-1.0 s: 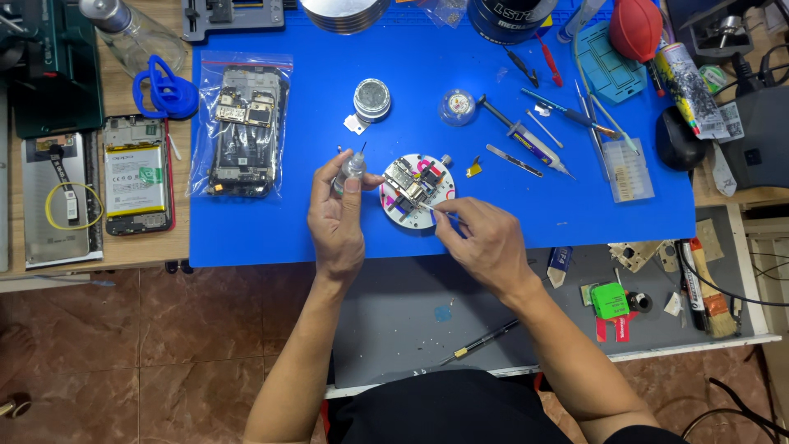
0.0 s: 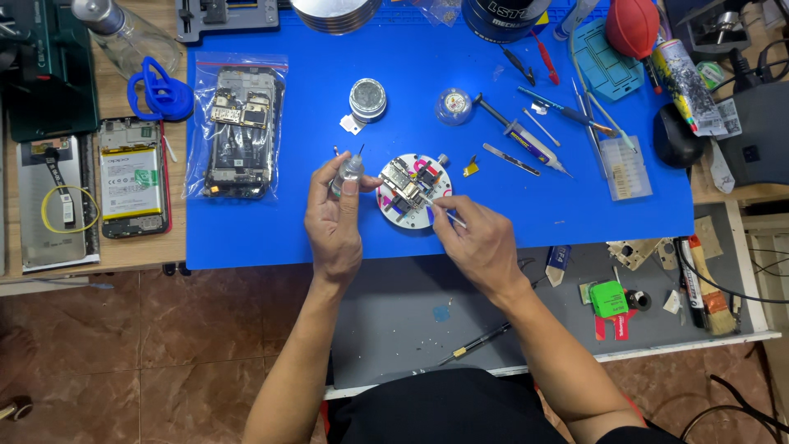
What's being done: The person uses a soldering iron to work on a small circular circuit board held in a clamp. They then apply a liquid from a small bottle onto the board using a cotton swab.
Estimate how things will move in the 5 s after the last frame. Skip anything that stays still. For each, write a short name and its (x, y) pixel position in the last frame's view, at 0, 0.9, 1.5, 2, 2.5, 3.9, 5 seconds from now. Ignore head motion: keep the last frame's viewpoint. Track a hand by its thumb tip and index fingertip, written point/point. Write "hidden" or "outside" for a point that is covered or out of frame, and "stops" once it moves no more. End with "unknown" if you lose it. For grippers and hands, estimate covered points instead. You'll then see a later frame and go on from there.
small clear needle-tip bottle: (346, 176) (347, 176) (346, 176) (345, 176) (345, 175) (351, 181) (390, 213)
white cotton swab: (441, 210) (429, 210) (438, 207) (454, 213) (467, 201) (426, 206) (428, 205)
left hand: (348, 189)/(350, 160) (350, 189)/(351, 160) (350, 190)/(351, 161) (348, 190)/(349, 161) (349, 190)/(350, 161) (359, 193)/(354, 164) (399, 224)/(408, 201)
right hand: (435, 216)/(435, 216) (432, 222)/(433, 222) (436, 217)/(434, 215) (457, 222)/(452, 204) (464, 212)/(447, 200) (432, 216)/(429, 214) (437, 216)/(435, 213)

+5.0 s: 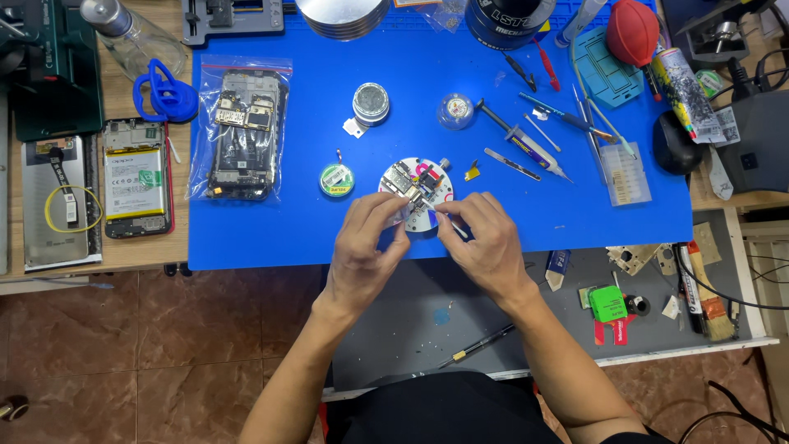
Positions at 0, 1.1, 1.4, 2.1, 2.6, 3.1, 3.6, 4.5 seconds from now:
small clear needle-tip bottle: (392, 216) (348, 180) (340, 181) (325, 172) (321, 131) stops
white cotton swab: (430, 208) (430, 213) (436, 208) (445, 219) (425, 285) stops
round white clamp with circuit board: (415, 192) (415, 192) (415, 192) (415, 192) (415, 192) (415, 161) stops
flux syringe with black plunger: (528, 143) (528, 143) (528, 143) (528, 143) (528, 143) (528, 143) (604, 142) (654, 146)
left hand: (401, 227)/(410, 205) (349, 194)/(347, 169) (335, 195)/(340, 167) (338, 188)/(315, 164) (332, 150)/(319, 122) (323, 186)/(294, 153) (307, 191)/(289, 165) (303, 194)/(296, 174)
right hand: (439, 220)/(437, 217) (437, 225)/(436, 224) (440, 217)/(438, 215) (449, 227)/(448, 227) (416, 249)/(439, 174) (408, 190)/(442, 132) (593, 150)/(600, 137) (659, 154)/(662, 143)

